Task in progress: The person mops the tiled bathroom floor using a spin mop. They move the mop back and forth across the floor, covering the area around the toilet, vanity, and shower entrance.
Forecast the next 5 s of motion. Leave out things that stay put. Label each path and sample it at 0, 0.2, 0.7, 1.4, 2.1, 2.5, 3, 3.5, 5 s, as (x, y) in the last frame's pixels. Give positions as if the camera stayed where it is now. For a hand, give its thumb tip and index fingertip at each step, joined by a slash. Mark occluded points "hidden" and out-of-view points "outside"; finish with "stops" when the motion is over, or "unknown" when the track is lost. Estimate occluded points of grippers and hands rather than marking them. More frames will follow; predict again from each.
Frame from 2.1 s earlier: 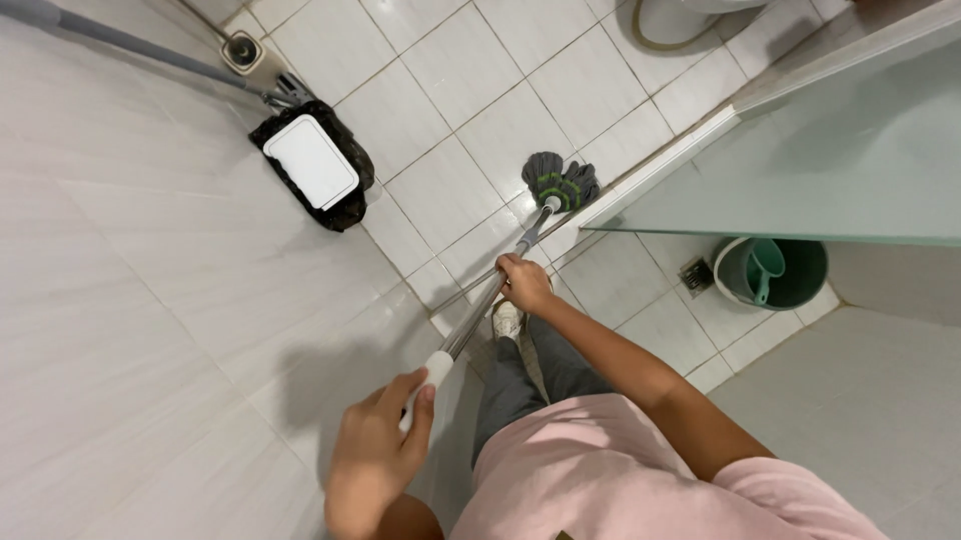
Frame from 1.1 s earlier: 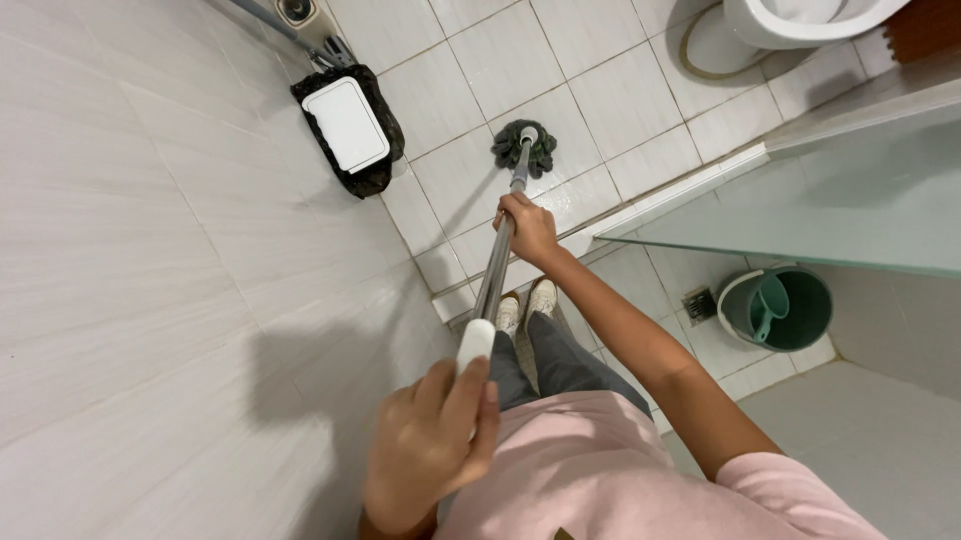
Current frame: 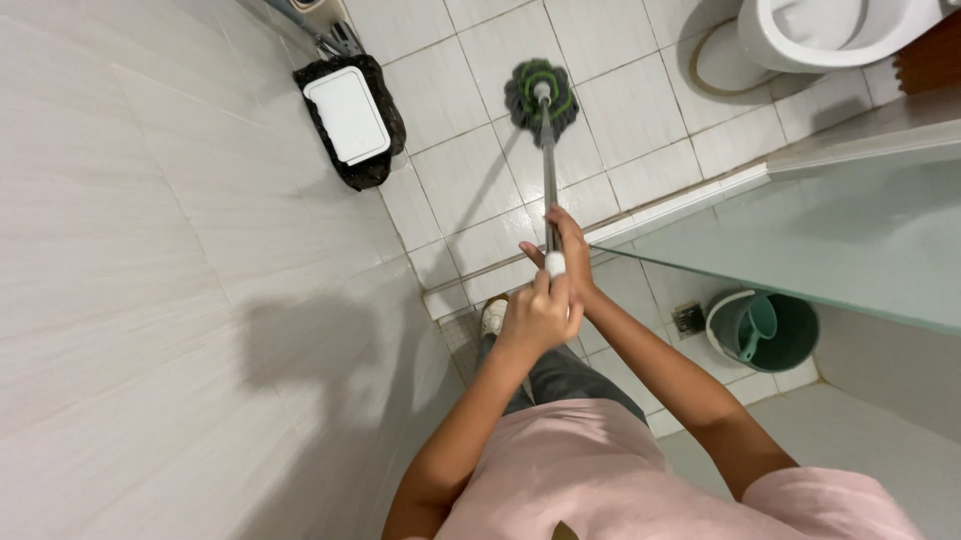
spin mop with grey-green head and metal handle: (550, 168) (563, 118) (560, 109) (522, 324) (522, 287) (518, 212) (488, 92) (508, 180) (491, 206)
left hand: (570, 298)/(561, 288) (576, 236)/(566, 224) (553, 264)/(541, 238) outside (587, 456)/(572, 425) (607, 341)/(569, 305) (551, 335)/(509, 317) (535, 286)/(538, 277) (505, 218)/(521, 220)
right hand: (520, 245)/(544, 215) (554, 229)/(574, 191) (548, 223)/(574, 170) (510, 332)/(513, 330) (537, 382)/(532, 334) (533, 264)/(531, 249) (504, 152)/(498, 139) (544, 257)/(537, 244) (559, 365)/(542, 349)

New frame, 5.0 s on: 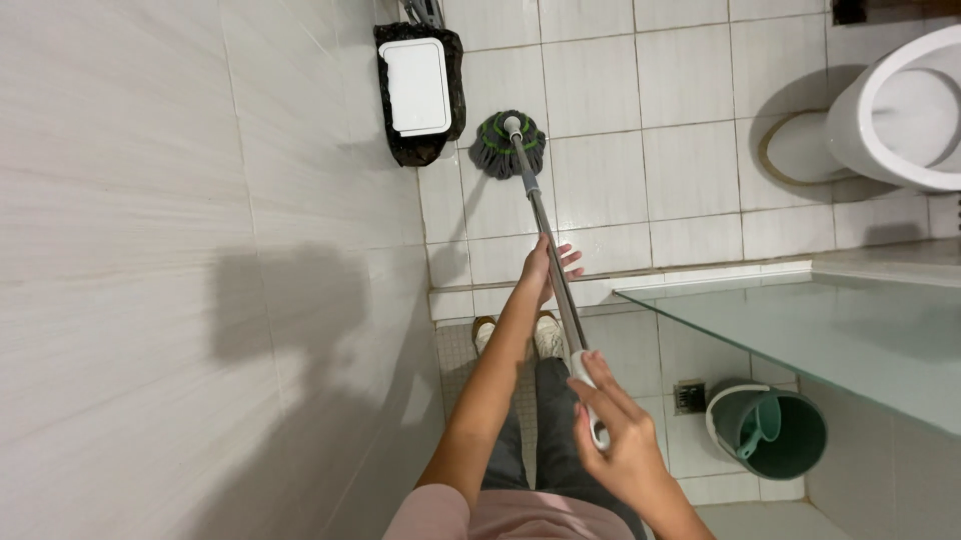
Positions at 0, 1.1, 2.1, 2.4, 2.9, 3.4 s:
spin mop with grey-green head and metal handle: (541, 214) (537, 146) (571, 225) (560, 230) (588, 199) (600, 68)
left hand: (543, 234)/(558, 241) (504, 271)/(521, 277) (580, 302)/(576, 307) (558, 300)/(538, 270) (593, 273)/(575, 257) (519, 238)/(521, 226)
right hand: (581, 407)/(567, 383) (533, 341)/(561, 295) (614, 510)/(609, 514) (516, 436)/(517, 414) (595, 368)/(579, 354) (608, 167)/(612, 164)

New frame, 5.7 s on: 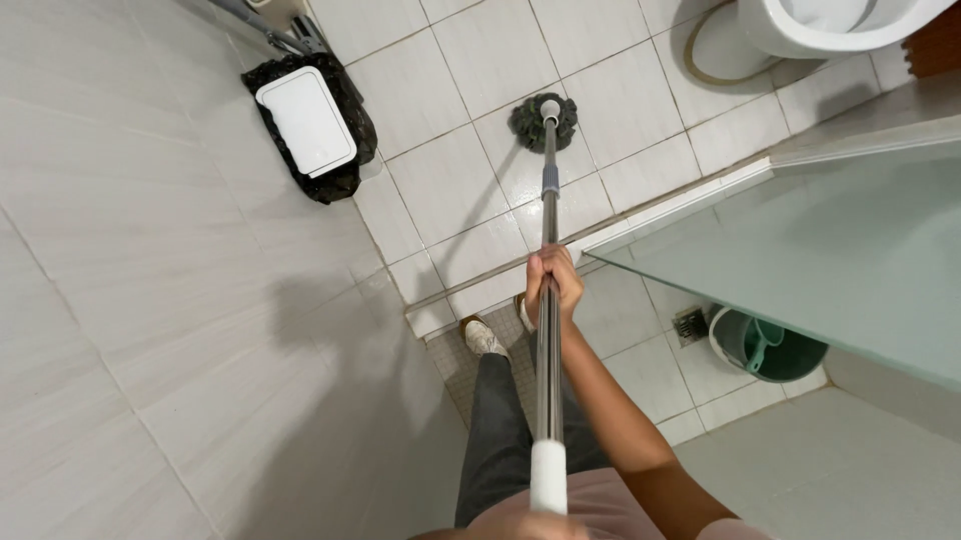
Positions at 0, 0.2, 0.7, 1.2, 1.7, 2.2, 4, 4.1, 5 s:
spin mop with grey-green head and metal handle: (550, 213) (551, 199) (552, 160) (574, 88) (548, 219) (562, 124) (563, 266) (559, 275) (517, 260)
left hand: outside/(589, 531) (617, 520)/(583, 524) (577, 381)/(580, 395) (584, 260)/(590, 280) (602, 467)/(602, 490) (560, 310)/(565, 328) (664, 527)/outside outside (646, 472)/(643, 492)
right hand: (535, 255)/(534, 279) (533, 229)/(536, 252) (531, 196)/(538, 216) (541, 136)/(557, 144) (530, 255)/(540, 277) (538, 161)/(545, 180) (560, 301)/(566, 320) (563, 312)/(569, 332) (519, 288)/(534, 309)

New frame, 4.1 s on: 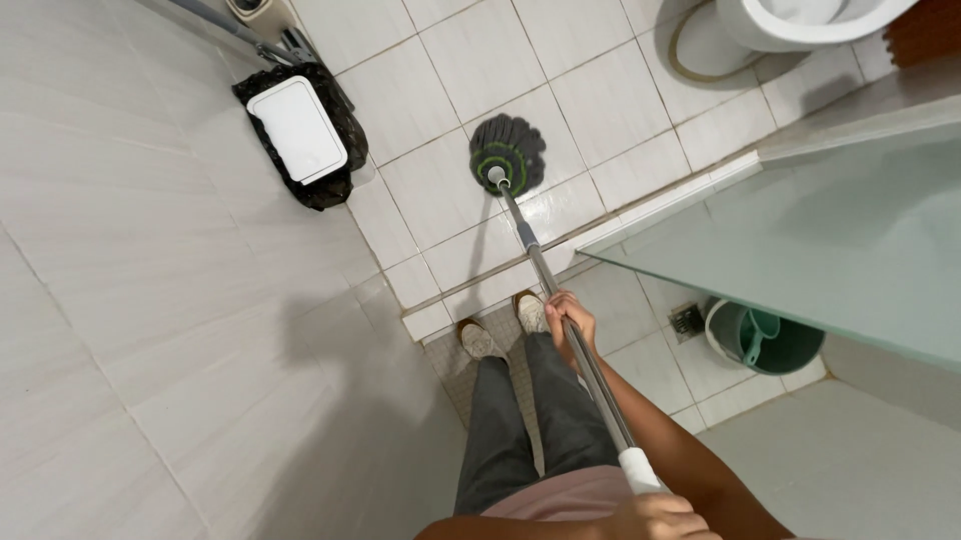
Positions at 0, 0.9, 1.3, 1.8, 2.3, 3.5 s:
spin mop with grey-green head and metal handle: (541, 266) (498, 252) (470, 190) (477, 258) (495, 348) (459, 420)
left hand: outside (614, 438)/(617, 462) (605, 384)/(616, 379) (662, 492)/(668, 493) outside outside
right hand: (548, 303)/(556, 323) (505, 282)/(522, 302) (491, 217)/(502, 230) (498, 283)/(512, 296) (519, 317)/(521, 307) (473, 422)/(473, 409)

